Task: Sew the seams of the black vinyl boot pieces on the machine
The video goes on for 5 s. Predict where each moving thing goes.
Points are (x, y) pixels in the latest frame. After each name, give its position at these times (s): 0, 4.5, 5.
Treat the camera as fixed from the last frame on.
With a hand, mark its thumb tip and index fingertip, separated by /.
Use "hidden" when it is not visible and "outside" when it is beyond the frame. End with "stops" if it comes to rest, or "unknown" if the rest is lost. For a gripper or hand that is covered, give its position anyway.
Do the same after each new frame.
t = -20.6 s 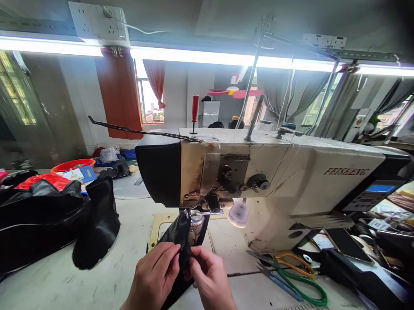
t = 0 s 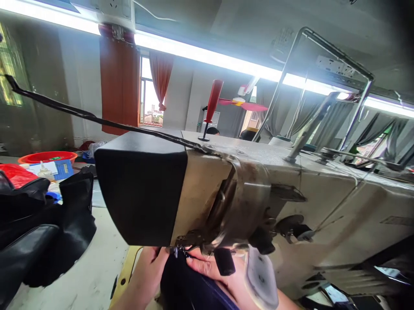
black vinyl boot piece: (188, 286) (180, 284) (179, 284)
right hand: (198, 274)/(185, 257) outside unknown

